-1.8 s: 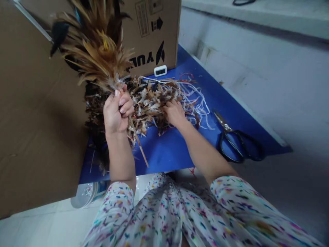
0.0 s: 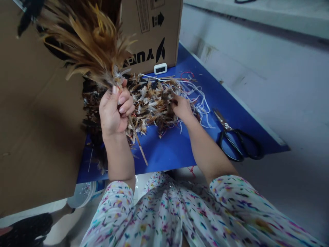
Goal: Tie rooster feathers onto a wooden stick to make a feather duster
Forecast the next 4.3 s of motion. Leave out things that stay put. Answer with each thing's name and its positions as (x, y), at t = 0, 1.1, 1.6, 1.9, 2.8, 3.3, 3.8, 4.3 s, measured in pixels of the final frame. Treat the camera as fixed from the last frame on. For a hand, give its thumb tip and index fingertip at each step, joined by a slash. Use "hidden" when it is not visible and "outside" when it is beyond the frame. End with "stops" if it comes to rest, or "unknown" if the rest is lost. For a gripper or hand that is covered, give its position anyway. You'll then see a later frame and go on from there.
feather duster on wooden stick: (103, 56) (101, 56) (99, 55) (99, 54) (81, 54) (68, 56) (64, 54) (64, 55)
left hand: (115, 82)/(121, 83) (115, 82)/(121, 83) (112, 82)/(120, 84) (112, 81)/(120, 84) (102, 82)/(112, 86) (94, 84)/(109, 85) (91, 82)/(104, 86) (90, 83)/(102, 85)
right hand: (174, 104)/(171, 101) (169, 100)/(171, 102) (171, 103)/(174, 97) (171, 104)/(171, 98) (172, 94)/(167, 88) (154, 94)/(154, 97) (156, 89)/(157, 88) (156, 92)/(157, 92)

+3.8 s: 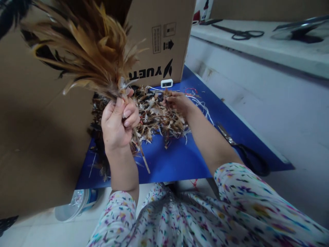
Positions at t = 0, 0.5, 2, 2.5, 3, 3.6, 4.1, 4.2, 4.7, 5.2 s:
feather duster on wooden stick: (107, 65) (107, 66) (99, 65) (99, 66) (101, 61) (105, 68) (108, 67) (108, 66) (113, 66) (143, 69)
black-tipped brown feather tuft: hidden hidden hidden hidden hidden hidden hidden hidden (176, 97) (182, 89)
left hand: (122, 89)/(131, 94) (121, 90)/(130, 93) (118, 91)/(127, 93) (116, 90)/(126, 93) (114, 90)/(127, 93) (119, 91)/(128, 93) (120, 91)/(128, 92) (120, 91)/(128, 92) (123, 92)/(132, 96) (150, 93)/(152, 96)
right hand: (165, 100)/(166, 100) (164, 103)/(166, 103) (154, 113)/(147, 105) unknown

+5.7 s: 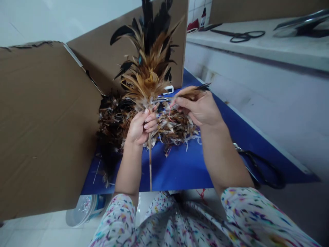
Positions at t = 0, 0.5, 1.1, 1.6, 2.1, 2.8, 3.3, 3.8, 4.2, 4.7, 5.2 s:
feather duster on wooden stick: (147, 88) (160, 90) (165, 92) (158, 93) (155, 92) (176, 92) (175, 93) (173, 94) (172, 96) (167, 100) (157, 111)
black-tipped brown feather tuft: (189, 93) (183, 102) (183, 105) (175, 95) hidden hidden hidden hidden hidden hidden hidden
left hand: (151, 108)/(156, 109) (161, 111)/(164, 118) (166, 114)/(166, 120) (161, 109)/(157, 117) (160, 110)/(157, 118) (174, 118)/(170, 123) (171, 116)/(173, 123) (174, 115)/(170, 124) (173, 115)/(169, 122) (170, 118)/(166, 126) (163, 129)/(159, 137)
right hand: (172, 100)/(175, 98) (164, 111)/(167, 106) (165, 111)/(165, 109) (163, 107)/(172, 91) (159, 116)/(160, 115) (163, 111)/(158, 116) (161, 110)/(158, 115) (159, 111)/(159, 117) (160, 112)/(160, 115) (157, 115)/(157, 119) (150, 127)/(151, 130)

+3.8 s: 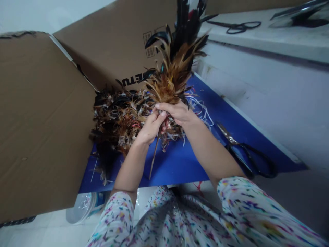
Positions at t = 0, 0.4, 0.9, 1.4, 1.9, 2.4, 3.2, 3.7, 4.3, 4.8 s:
feather duster on wooden stick: (169, 88) (168, 90) (163, 94) (153, 106) (153, 120) (150, 124) (129, 121) (140, 108) (161, 116) (162, 116)
left hand: (170, 110)/(167, 119) (169, 110)/(165, 117) (166, 113)/(162, 121) (159, 125)/(155, 133) (158, 138)/(157, 145) (157, 142)/(154, 150) (137, 133)/(138, 139) (146, 120)/(147, 124) (163, 128)/(163, 131) (166, 129)/(165, 131)
right hand: (155, 106)/(155, 112) (156, 107)/(156, 110) (152, 110)/(153, 114) (146, 123)/(148, 126) (146, 137)/(148, 139) (143, 142)/(146, 142) (166, 130)/(163, 128) (160, 128)/(156, 126) (105, 131)/(99, 131) (109, 129)/(104, 130)

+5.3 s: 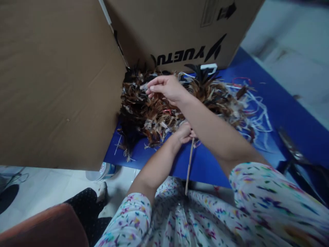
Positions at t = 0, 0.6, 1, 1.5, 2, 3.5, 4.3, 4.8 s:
feather duster on wooden stick: (199, 99) (197, 101) (204, 104) (207, 104) (207, 104) (201, 103) (211, 98) (211, 99)
small brown feather tuft: (149, 88) (248, 100) (228, 111) (219, 113) (214, 111) hidden hidden hidden
left hand: (198, 124)/(193, 125) (197, 117)/(197, 120) (200, 119)/(201, 124) (200, 119)/(207, 125) (203, 119)/(208, 125) (202, 117)/(198, 123) (208, 120)/(199, 126) (205, 117)/(205, 124)
right hand: (149, 89)/(147, 87) (233, 106)/(232, 107) (214, 116)/(221, 118) (207, 113)/(215, 116) (209, 117)/(208, 117) (214, 117)/(213, 121) (195, 115)/(190, 116) (195, 111)/(192, 116)

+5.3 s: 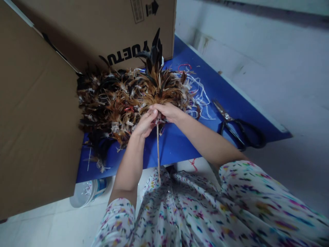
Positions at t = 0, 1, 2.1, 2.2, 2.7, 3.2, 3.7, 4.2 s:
feather duster on wooden stick: (156, 93) (156, 95) (135, 95) (135, 95) (136, 96) (138, 95) (139, 94) (136, 94)
golden feather tuft with white base: hidden hidden (178, 87) (178, 86) (178, 78) (162, 96) (161, 86) (162, 77)
left hand: (159, 109)/(159, 112) (162, 111)/(156, 118) (143, 107)/(144, 109) (143, 107)/(144, 109) (144, 107)/(145, 109) (145, 108)/(147, 111) (145, 107)/(147, 111) (144, 108)/(144, 111)
right hand: (149, 107)/(152, 111) (148, 109)/(153, 114) (178, 95)/(178, 93) (178, 93)/(178, 94) (176, 86)/(180, 92) (156, 107)/(157, 103) (150, 100)/(154, 98) (151, 94)/(150, 91)

